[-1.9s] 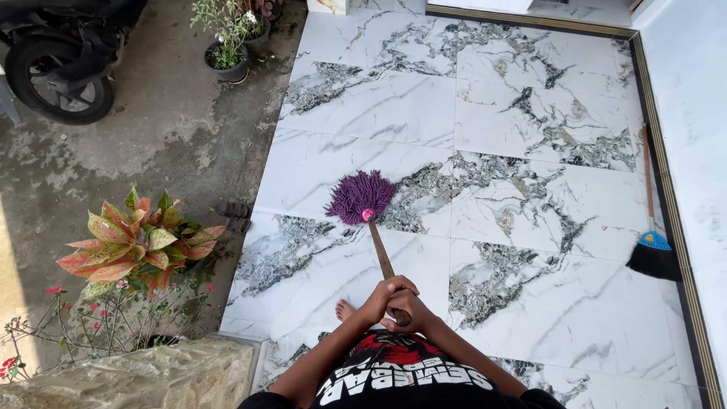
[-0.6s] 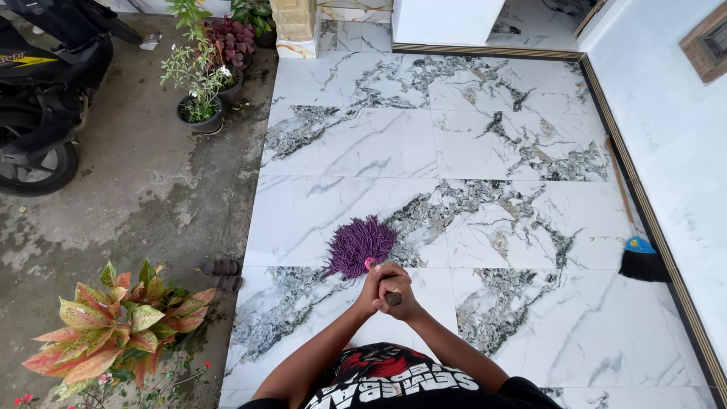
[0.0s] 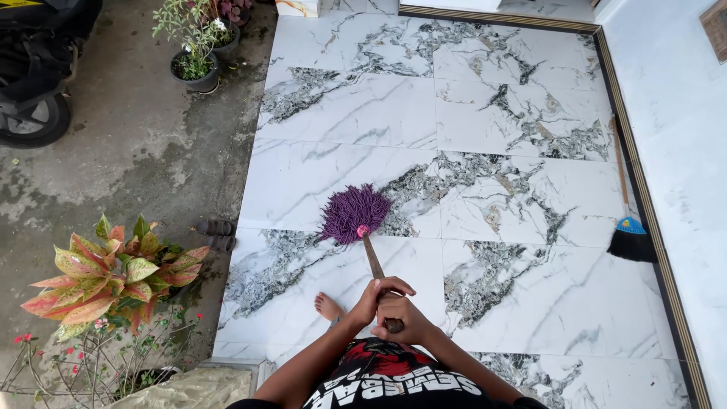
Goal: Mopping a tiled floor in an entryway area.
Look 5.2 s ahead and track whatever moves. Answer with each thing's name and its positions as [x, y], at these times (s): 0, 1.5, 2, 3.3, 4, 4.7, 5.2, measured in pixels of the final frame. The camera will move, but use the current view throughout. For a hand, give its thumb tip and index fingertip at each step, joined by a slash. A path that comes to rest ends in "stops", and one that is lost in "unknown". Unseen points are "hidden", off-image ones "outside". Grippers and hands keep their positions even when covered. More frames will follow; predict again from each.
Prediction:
purple string mop with wooden handle: [367, 243] [351, 157] [359, 74] outside outside outside outside
left hand: [377, 278]/[409, 293] [363, 198]/[378, 218] [362, 112]/[373, 121] outside outside outside outside
right hand: [376, 331]/[389, 327] [356, 230]/[342, 215] [354, 134]/[343, 123] outside outside outside outside

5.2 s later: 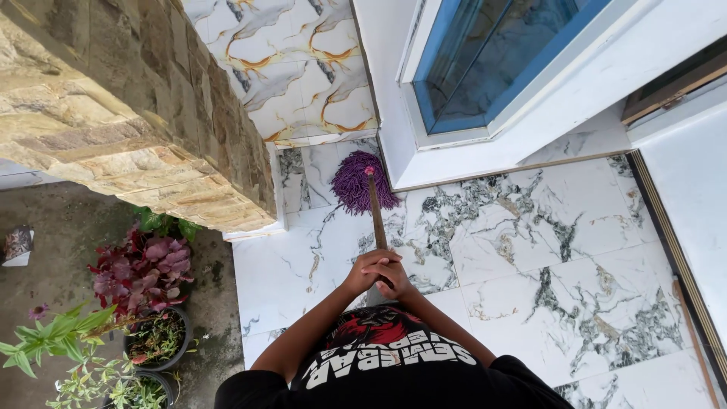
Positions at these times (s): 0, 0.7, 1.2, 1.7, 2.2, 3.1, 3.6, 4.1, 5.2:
purple string mop with wooden handle: [373, 193] [398, 111] [405, 127] [402, 174] [377, 250] [436, 407] outside outside outside
left hand: [387, 257]/[397, 259] [408, 150]/[417, 145] [409, 174]/[420, 175] [415, 229]/[421, 218] [393, 313]/[401, 305] outside outside outside outside
right hand: [377, 284]/[366, 270] [398, 171]/[388, 163] [402, 190]/[391, 187] [401, 234]/[390, 231] [376, 332]/[366, 322] outside outside outside outside

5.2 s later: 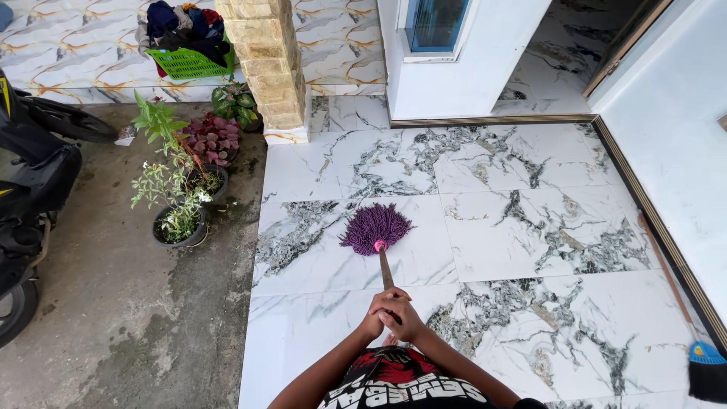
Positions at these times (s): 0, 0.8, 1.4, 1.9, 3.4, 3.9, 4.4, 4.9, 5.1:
purple string mop with wooden handle: [383, 257] [367, 397] outside outside outside outside [495, 337] [491, 241] [497, 218]
left hand: [394, 292]/[407, 301] outside outside outside outside outside outside/[501, 406] [484, 297]/[497, 295] [494, 272]/[506, 270]
right hand: [381, 317]/[373, 313] outside outside outside outside outside outside [473, 307]/[467, 293] [478, 283]/[473, 271]

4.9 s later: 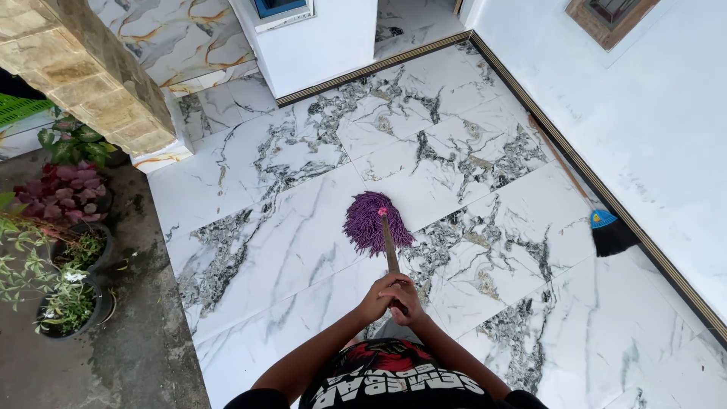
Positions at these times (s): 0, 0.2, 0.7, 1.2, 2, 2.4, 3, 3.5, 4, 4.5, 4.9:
purple string mop with wooden handle: [386, 229] [385, 201] [399, 120] [406, 59] outside outside outside outside outside [394, 10] [402, 47]
left hand: [397, 289]/[410, 281] [399, 261]/[410, 254] [405, 160]/[417, 165] [412, 105]/[420, 101] [398, 13]/[404, 18] outside outside outside outside/[404, 2] [400, 32]/[407, 41] [409, 86]/[415, 89]
right hand: [388, 308]/[380, 293] [388, 277]/[381, 265] [395, 184]/[390, 177] [399, 118]/[395, 112] [385, 14]/[383, 14] outside outside outside [385, 2]/[382, 7] [388, 43]/[383, 48] [394, 91]/[390, 95]

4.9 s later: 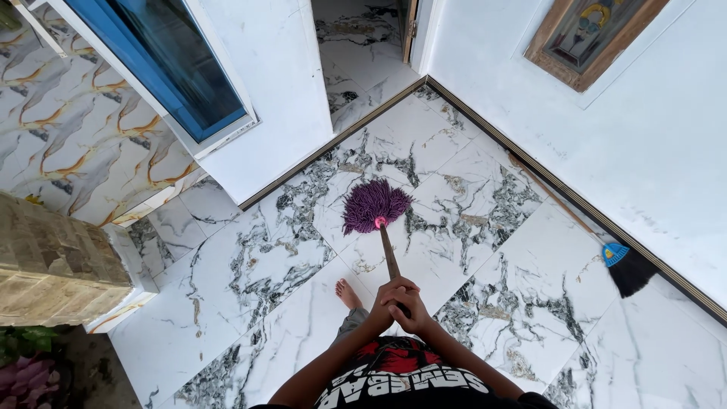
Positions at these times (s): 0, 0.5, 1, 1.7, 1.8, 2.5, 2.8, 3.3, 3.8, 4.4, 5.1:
purple string mop with wooden handle: [384, 234] [392, 276] [372, 340] outside outside outside outside outside outside outside outside
left hand: [408, 290]/[415, 290] [413, 328]/[424, 331] [387, 403]/[400, 407] outside outside outside outside outside outside outside outside
right hand: [390, 300]/[384, 297] [399, 349]/[392, 343] outside outside outside outside outside outside outside outside outside

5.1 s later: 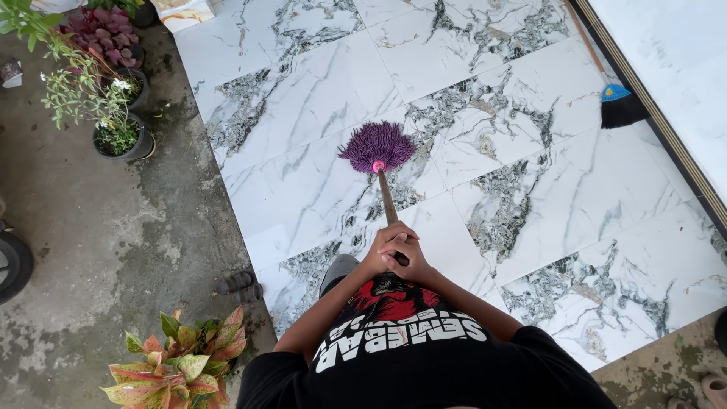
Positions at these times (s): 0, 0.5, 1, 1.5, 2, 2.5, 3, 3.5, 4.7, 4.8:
purple string mop with wooden handle: [383, 181] [340, 231] [285, 301] [294, 351] [308, 344] [275, 321] [211, 317] [199, 254] [185, 91] [181, 78]
left hand: [408, 233]/[414, 238] [369, 272]/[379, 279] [338, 332]/[344, 330] [360, 373]/[370, 369] [379, 378]/[383, 370] [324, 368]/[334, 354] [251, 353]/[249, 350] [235, 306]/[245, 295] [221, 145]/[234, 144] [218, 134]/[228, 128]
right hand: [384, 257]/[382, 252] [352, 302]/[348, 296] [323, 364]/[318, 358] outside/[349, 408] [385, 405]/[365, 402] [337, 390]/[320, 388] [250, 374]/[234, 370] [247, 323]/[233, 318] [223, 172]/[212, 167] [216, 157]/[206, 152]

